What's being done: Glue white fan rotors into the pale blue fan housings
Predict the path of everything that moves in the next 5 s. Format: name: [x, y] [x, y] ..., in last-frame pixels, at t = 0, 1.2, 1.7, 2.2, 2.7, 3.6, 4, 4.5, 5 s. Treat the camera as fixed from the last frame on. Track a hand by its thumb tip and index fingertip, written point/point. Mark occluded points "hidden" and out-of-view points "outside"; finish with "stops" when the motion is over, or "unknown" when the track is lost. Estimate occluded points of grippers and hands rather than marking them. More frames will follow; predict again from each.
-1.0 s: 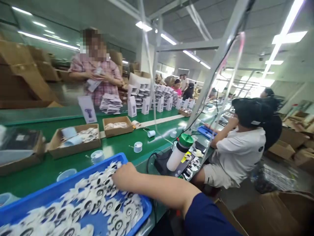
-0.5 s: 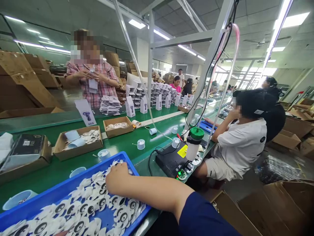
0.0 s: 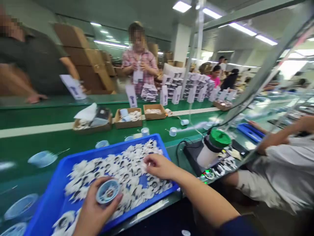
white glue dispenser with green cap: [212, 149] [212, 149] [209, 144] [218, 155] [187, 143] [183, 146] [198, 149] stops
pale blue fan housing: [108, 192] [141, 197] [120, 132] hidden hidden hidden hidden hidden hidden
pale blue fan housing: hidden hidden hidden [139, 132] [159, 189] [161, 201] [107, 188] [109, 190] [104, 191]
left hand: [117, 193]/[109, 180] [142, 201]/[145, 183] [123, 136]/[122, 130] [141, 135]/[143, 130] [163, 198]/[169, 179] [165, 213]/[164, 192] [115, 185]/[110, 177] [116, 193]/[114, 181] [113, 192]/[110, 183]
right hand: [142, 171]/[141, 167] [143, 200]/[140, 200] [212, 146]/[210, 138] [211, 159]/[216, 148] [195, 142]/[178, 138] [191, 149]/[177, 146] unknown

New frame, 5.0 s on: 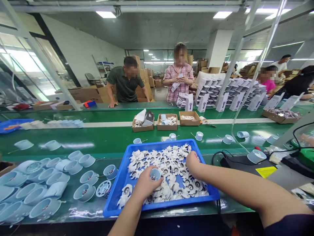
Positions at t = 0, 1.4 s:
pale blue fan housing: [155, 175] [182, 188]
left hand: [161, 178]/[158, 170] [186, 195]/[185, 173]
right hand: [179, 164]/[181, 161] [200, 179]/[192, 173]

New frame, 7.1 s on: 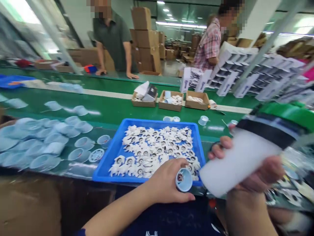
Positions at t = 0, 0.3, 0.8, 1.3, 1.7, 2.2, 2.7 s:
white glue dispenser with green cap: [250, 149] [245, 151] [242, 147] [249, 167] stops
pale blue fan housing: [184, 180] [189, 194] [186, 194] [141, 152] [141, 151] [152, 168] [157, 175]
white fan rotor: hidden hidden hidden hidden hidden [170, 161] [164, 174]
left hand: [190, 197]/[190, 167] [196, 204]/[193, 188] [194, 219]/[195, 181] [150, 153]/[144, 144] [148, 154]/[144, 145] [153, 175]/[157, 156] [158, 177]/[162, 162]
right hand: [275, 162]/[236, 131] [256, 167]/[218, 147] [266, 162]/[233, 135] [181, 140]/[181, 136] [166, 135]/[168, 134] [172, 163]/[167, 160] [161, 178]/[158, 173]

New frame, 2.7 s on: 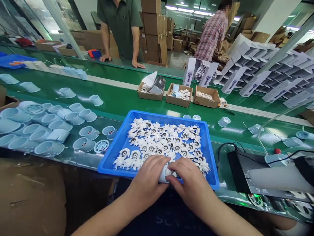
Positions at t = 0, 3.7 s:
white glue dispenser with green cap: [287, 178] outside
left hand: [165, 174]/[171, 160] [176, 124]/[175, 111]
right hand: [170, 176]/[167, 171] outside/[293, 177]

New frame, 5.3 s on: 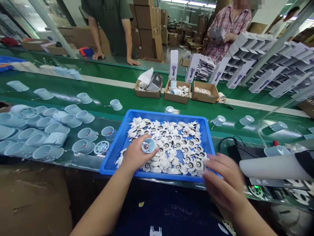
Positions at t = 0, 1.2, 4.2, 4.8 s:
pale blue fan housing: [148, 146] [169, 169] hidden hidden
pale blue fan housing: hidden hidden [245, 154] [191, 168]
left hand: [157, 149]/[150, 138] [173, 175]/[175, 160] [163, 144]/[165, 140] [197, 182]/[198, 154]
right hand: [200, 169]/[197, 160] [179, 172]/[176, 164] [242, 156]/[246, 140] [207, 155]/[192, 150]

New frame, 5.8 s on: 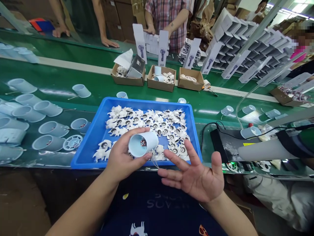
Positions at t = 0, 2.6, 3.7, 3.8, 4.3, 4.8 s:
white glue dispenser with green cap: [278, 149] [247, 143] [250, 141] [254, 141] stops
pale blue fan housing: [143, 144] [168, 167] [137, 136] [140, 138] [141, 140] [136, 145]
left hand: [152, 153]/[146, 131] [176, 180]/[176, 155] [147, 140]/[142, 130] [149, 141]/[144, 132] [149, 144]/[145, 133] [143, 151]/[135, 133]
right hand: [219, 149]/[187, 142] outside/[230, 115] [249, 144]/[244, 129] [219, 150]/[223, 135] [179, 136]/[179, 137] [172, 145]/[172, 141]

